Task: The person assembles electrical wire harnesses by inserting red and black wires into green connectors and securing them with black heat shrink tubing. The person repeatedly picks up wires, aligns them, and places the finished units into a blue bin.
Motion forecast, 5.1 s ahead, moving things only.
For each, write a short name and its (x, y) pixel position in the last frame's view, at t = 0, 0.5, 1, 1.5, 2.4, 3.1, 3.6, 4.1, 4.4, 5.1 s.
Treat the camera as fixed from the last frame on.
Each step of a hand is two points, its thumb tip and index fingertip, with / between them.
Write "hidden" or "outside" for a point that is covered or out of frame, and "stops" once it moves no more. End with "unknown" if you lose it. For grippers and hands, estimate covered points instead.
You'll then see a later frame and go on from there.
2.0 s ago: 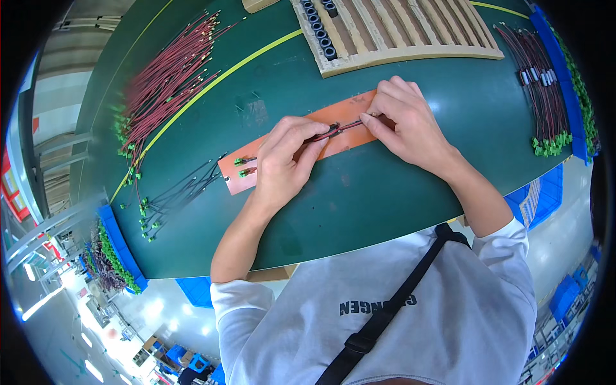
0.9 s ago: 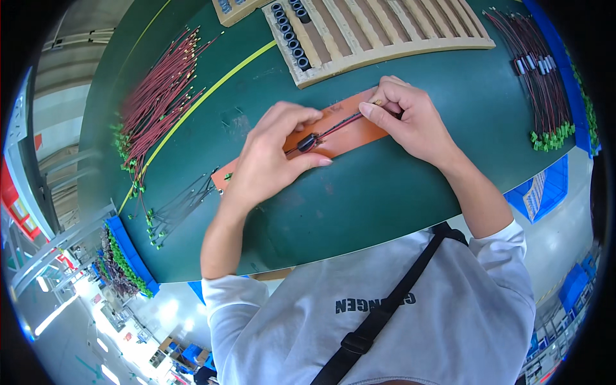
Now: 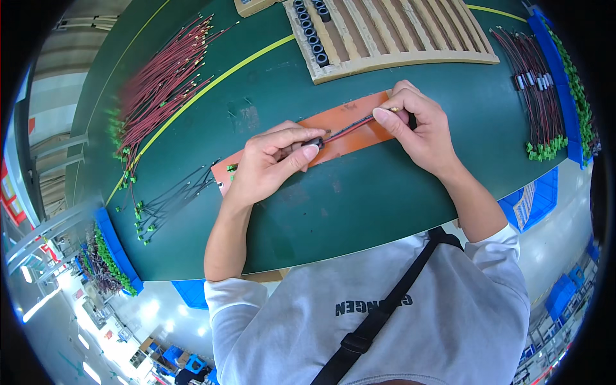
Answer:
red and black wire harness with black sleeve: (313, 143) (309, 148) (311, 146) (317, 138) (334, 133) (366, 113) (369, 118) (366, 119) (348, 121) (302, 131)
left hand: (314, 150)/(323, 133) (303, 142)/(317, 137) (312, 154)/(317, 133) (316, 144)/(318, 127) (338, 123)/(340, 109) (364, 113)/(368, 124) (370, 112)/(366, 124) (365, 111)/(365, 115) (362, 115)/(363, 115) (307, 135)/(310, 119)
right hand: (375, 114)/(386, 117) (373, 120)/(386, 123) (374, 115)/(384, 120) (377, 110)/(392, 116) (378, 108)/(393, 114) (372, 114)/(386, 119) (373, 105)/(386, 115) (370, 100)/(385, 112) (369, 103)/(384, 116) (336, 91)/(324, 81)

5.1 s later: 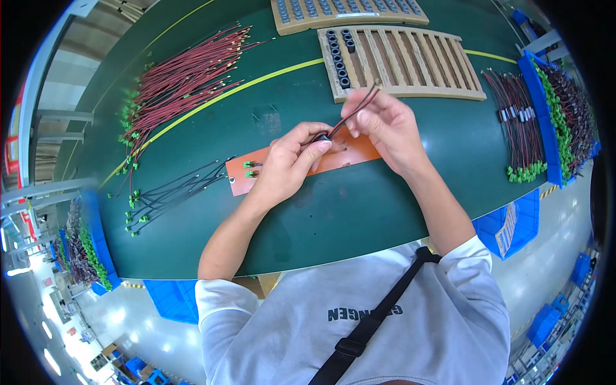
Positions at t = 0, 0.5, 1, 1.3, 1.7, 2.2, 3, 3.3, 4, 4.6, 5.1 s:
red and black wire harness with black sleeve: (321, 138) (315, 133) (334, 154) (323, 149) (323, 152) (323, 154) (325, 154) (320, 150) (323, 152) (337, 174) (320, 159)
left hand: (324, 143)/(327, 130) (320, 139)/(328, 125) (337, 164)/(340, 141) (332, 163)/(327, 131) (330, 163)/(331, 140) (330, 165)/(333, 145) (335, 167)/(337, 143) (330, 161)/(329, 135) (315, 141)/(330, 150) (338, 189)/(338, 186) (330, 174)/(338, 146)
right hand: (358, 106)/(348, 98) (351, 136)/(341, 145) (377, 102)/(379, 133) (350, 137)/(348, 101) (379, 99)/(351, 111) (372, 103)/(356, 119) (375, 98)/(357, 114) (373, 98)/(358, 113) (382, 104)/(364, 133) (366, 114)/(364, 148) (353, 119)/(347, 98)

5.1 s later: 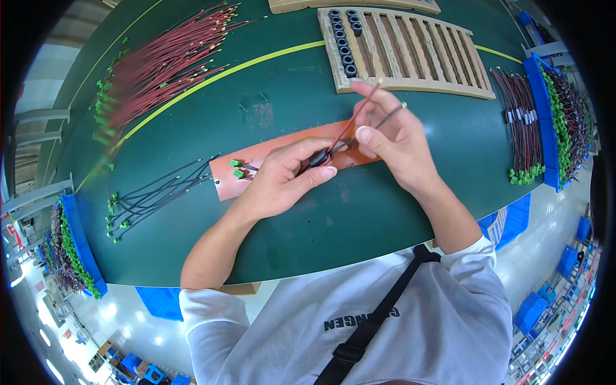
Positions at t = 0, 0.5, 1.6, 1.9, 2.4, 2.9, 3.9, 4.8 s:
red and black wire harness with black sleeve: (320, 158) (327, 161) (316, 139) (305, 138) (304, 134) (314, 139) (339, 144) (337, 144)
left hand: (332, 176)/(340, 144) (330, 171)/(338, 147) (275, 172)/(268, 139) (258, 180)/(249, 155) (254, 177)/(245, 152) (256, 177)/(247, 154) (252, 177)/(242, 147) (329, 150)/(332, 117)
right hand: (363, 115)/(353, 89) (379, 100)/(367, 115) (334, 150)/(332, 129) (330, 135)/(339, 122) (341, 133)/(339, 120) (343, 141)/(338, 124) (370, 140)/(369, 135) (369, 134)/(373, 127)

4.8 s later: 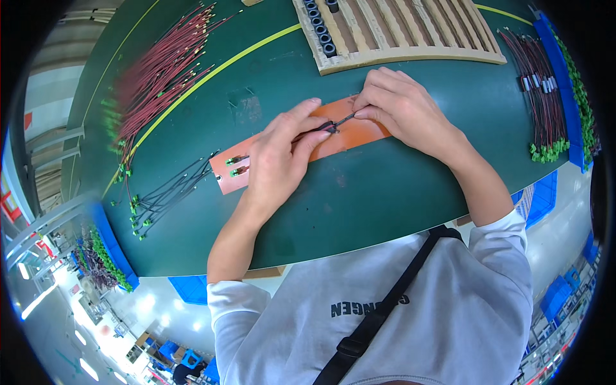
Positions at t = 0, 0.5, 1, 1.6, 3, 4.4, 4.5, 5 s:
red and black wire harness with black sleeve: (327, 128) (326, 130) (326, 130) (309, 158) (555, 84) (553, 87) (553, 87) hidden
left hand: (322, 135)/(317, 101) (284, 149)/(285, 107) (283, 155)/(283, 130) (318, 169)/(303, 134) (334, 178)/(340, 159) (356, 185)/(355, 179) (357, 185)/(355, 179) (362, 184)/(361, 177)
right hand: (362, 114)/(366, 106) (366, 117)/(372, 109) (367, 117)/(373, 108) (379, 120)/(368, 85) (563, 78)/(551, 63) (562, 137)/(562, 130) (562, 131)/(562, 124) (434, 24)/(427, 14)

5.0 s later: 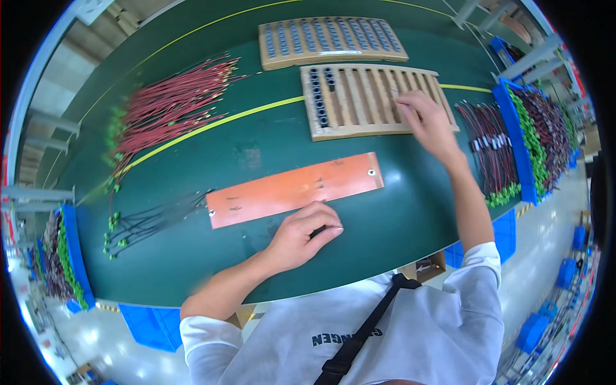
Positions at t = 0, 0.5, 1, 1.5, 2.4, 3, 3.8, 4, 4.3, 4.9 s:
black cylindrical sleeve: (332, 88) (332, 88) (332, 80) (330, 83) (301, 162) (285, 176) (381, 117) (294, 169) (298, 172) (312, 163)
red and black wire pair with green connectors: hidden hidden hidden (134, 213) (214, 193) (221, 200) (266, 150) (295, 164) (352, 144) (359, 139)
left hand: (337, 233)/(337, 227) (211, 194)/(211, 188) (139, 182)/(140, 176) (181, 197)/(183, 191) (280, 172)/(281, 165) (293, 189)/(287, 148) (247, 160)/(251, 156) (276, 174)/(278, 172) (219, 189)/(211, 172) (152, 251)/(149, 239)
right hand: (406, 107)/(402, 99) (349, 70)/(356, 71) (348, 71)/(352, 70) (343, 72)/(347, 71) (327, 150)/(314, 139) (310, 169)/(303, 152) (425, 105)/(400, 87) (346, 142)/(317, 135) (350, 141)/(324, 138) (357, 134)/(334, 129)

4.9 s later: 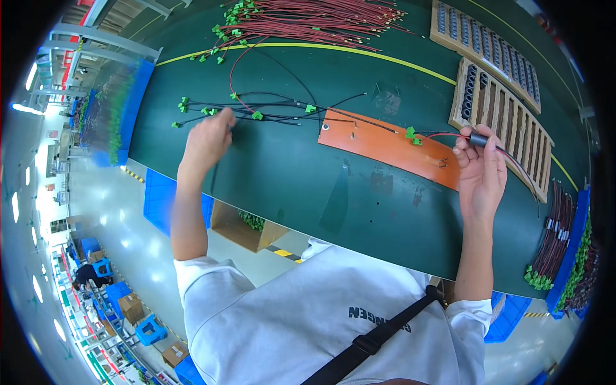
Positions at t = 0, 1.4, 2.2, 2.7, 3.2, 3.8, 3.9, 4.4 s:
black cylindrical sleeve: (478, 140) (393, 129) (395, 131) (394, 130) (389, 136) (389, 134) (388, 136) hidden
red and black wire pair with green connectors: (493, 147) (420, 130) (420, 133) (420, 131) (419, 137) (418, 136) (418, 135) (400, 108)
left hand: (226, 133)/(231, 121) (338, 120)/(341, 110) (342, 125)/(345, 114) (359, 157)/(362, 136) (343, 137)/(349, 115) (346, 139)/(355, 111) (346, 140)/(355, 116) (358, 134)/(387, 125)
right hand: (494, 142)/(477, 125) (408, 124)/(387, 117) (409, 124)/(389, 120) (411, 124)/(391, 119) (403, 132)/(387, 130) (400, 128)/(384, 125) (394, 128)/(380, 127) (369, 132)/(368, 137)

